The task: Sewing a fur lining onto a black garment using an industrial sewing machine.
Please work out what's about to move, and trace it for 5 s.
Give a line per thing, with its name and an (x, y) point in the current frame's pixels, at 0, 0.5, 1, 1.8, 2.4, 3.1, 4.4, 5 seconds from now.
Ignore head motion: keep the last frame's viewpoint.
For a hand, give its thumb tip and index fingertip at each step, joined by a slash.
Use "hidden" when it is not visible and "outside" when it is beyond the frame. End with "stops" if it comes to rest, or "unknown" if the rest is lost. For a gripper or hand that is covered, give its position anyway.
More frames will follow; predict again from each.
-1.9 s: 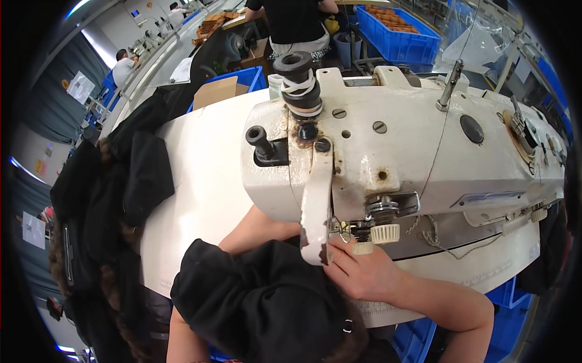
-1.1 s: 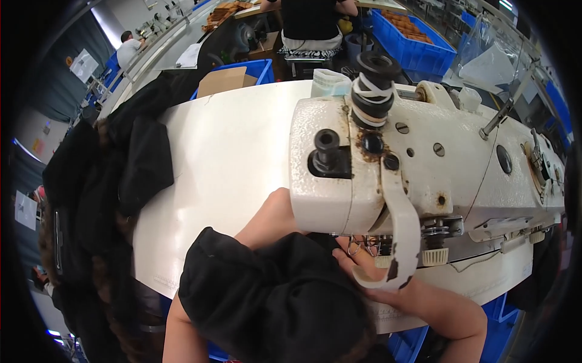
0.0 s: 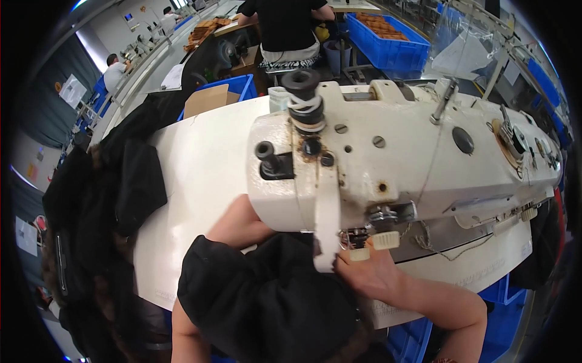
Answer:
black garment with brown fur trim: (275, 299) (278, 318) (267, 318) (260, 318) (269, 316) (263, 315) (270, 311) (264, 312)
left hand: (288, 219)/(292, 200) (274, 273)/(292, 258) (285, 245)/(265, 257) (302, 254)/(278, 252) (299, 253)/(285, 259) (296, 246)/(274, 257) (305, 251)/(295, 255) (298, 251)/(288, 255)
right hand: (343, 269)/(327, 256) (327, 269)/(326, 260) (314, 285)/(313, 285) (303, 259)/(295, 272) (313, 264)/(307, 272) (304, 262)/(293, 270) (302, 254)/(293, 264) (302, 257)/(289, 262)

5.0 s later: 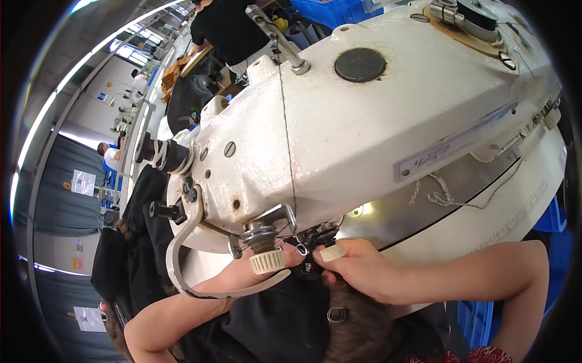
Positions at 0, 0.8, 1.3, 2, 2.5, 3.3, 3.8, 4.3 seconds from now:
black garment with brown fur trim: (291, 319) (298, 320) (307, 320) (311, 321) (313, 323) (309, 319) stops
left hand: (304, 254)/(302, 258) (312, 256)/(302, 265) (313, 261)/(312, 261) (305, 249)/(306, 261) (310, 258)/(303, 258) (313, 263)/(315, 261) (311, 262)/(307, 270) (308, 262)/(311, 268)
right hand: (315, 256)/(307, 264) (323, 255)/(326, 267) (330, 259)/(335, 272) (334, 258)/(342, 275) (328, 254)/(341, 273) (330, 259)/(338, 278) (337, 240)/(333, 261) (329, 249)/(326, 263)

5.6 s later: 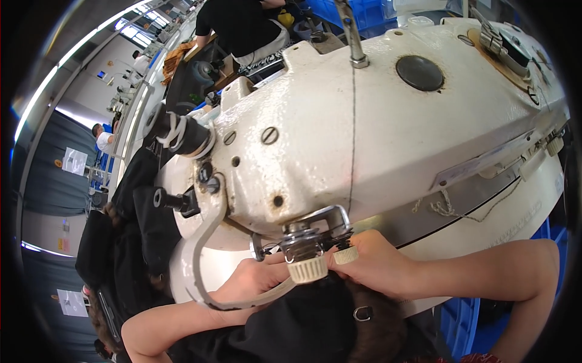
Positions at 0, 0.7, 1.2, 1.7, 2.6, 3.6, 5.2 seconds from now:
black garment with brown fur trim: (309, 322) (321, 311) (332, 302) (342, 302) (353, 291) (317, 310) (326, 316)
left hand: (305, 287)/(315, 269) (310, 272)/(309, 277) (311, 247)/(299, 223) (319, 251)/(298, 206) (294, 223)/(281, 197) (349, 296)/(322, 252) (330, 288)/(319, 251)
right hand: (325, 259)/(334, 277) (339, 251)/(356, 271) (359, 246)/(375, 254) (376, 244)/(391, 262) (375, 207)/(368, 196) (338, 232)/(365, 237) (346, 270)/(365, 259)

